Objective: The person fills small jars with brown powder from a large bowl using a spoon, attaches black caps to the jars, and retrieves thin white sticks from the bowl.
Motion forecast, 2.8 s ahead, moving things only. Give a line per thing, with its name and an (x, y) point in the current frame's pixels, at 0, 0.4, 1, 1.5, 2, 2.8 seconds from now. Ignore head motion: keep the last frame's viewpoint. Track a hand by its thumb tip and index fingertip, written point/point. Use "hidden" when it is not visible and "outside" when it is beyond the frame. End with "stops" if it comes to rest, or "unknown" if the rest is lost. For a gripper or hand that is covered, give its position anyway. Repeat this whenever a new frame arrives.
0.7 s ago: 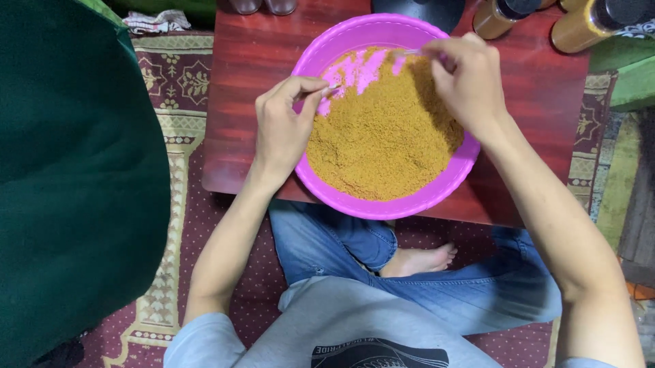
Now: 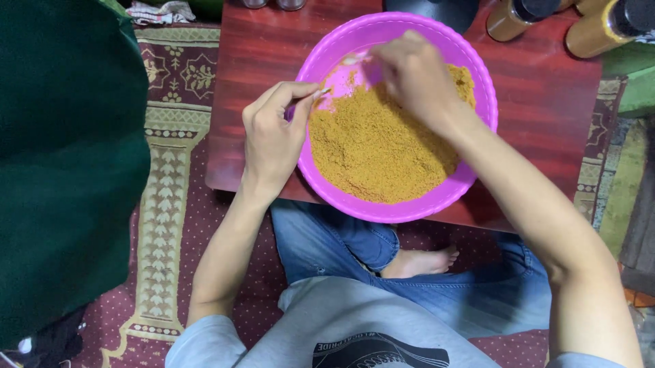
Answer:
thin white stick: (323, 92) (317, 87) (323, 118) (329, 90) (339, 81) (358, 108)
thin white stick: (355, 59) (340, 72) (344, 115) (359, 107) (374, 100) (391, 94)
left hand: (315, 97)/(314, 84) (309, 95)/(309, 85) (318, 130)/(322, 120) (320, 100)/(322, 90) (333, 82)/(335, 76) (347, 110)/(351, 103)
right hand: (390, 66)/(370, 54) (373, 81)/(357, 71) (396, 99)/(379, 96) (386, 101)/(365, 103) (410, 97)/(389, 97) (412, 89)/(401, 98)

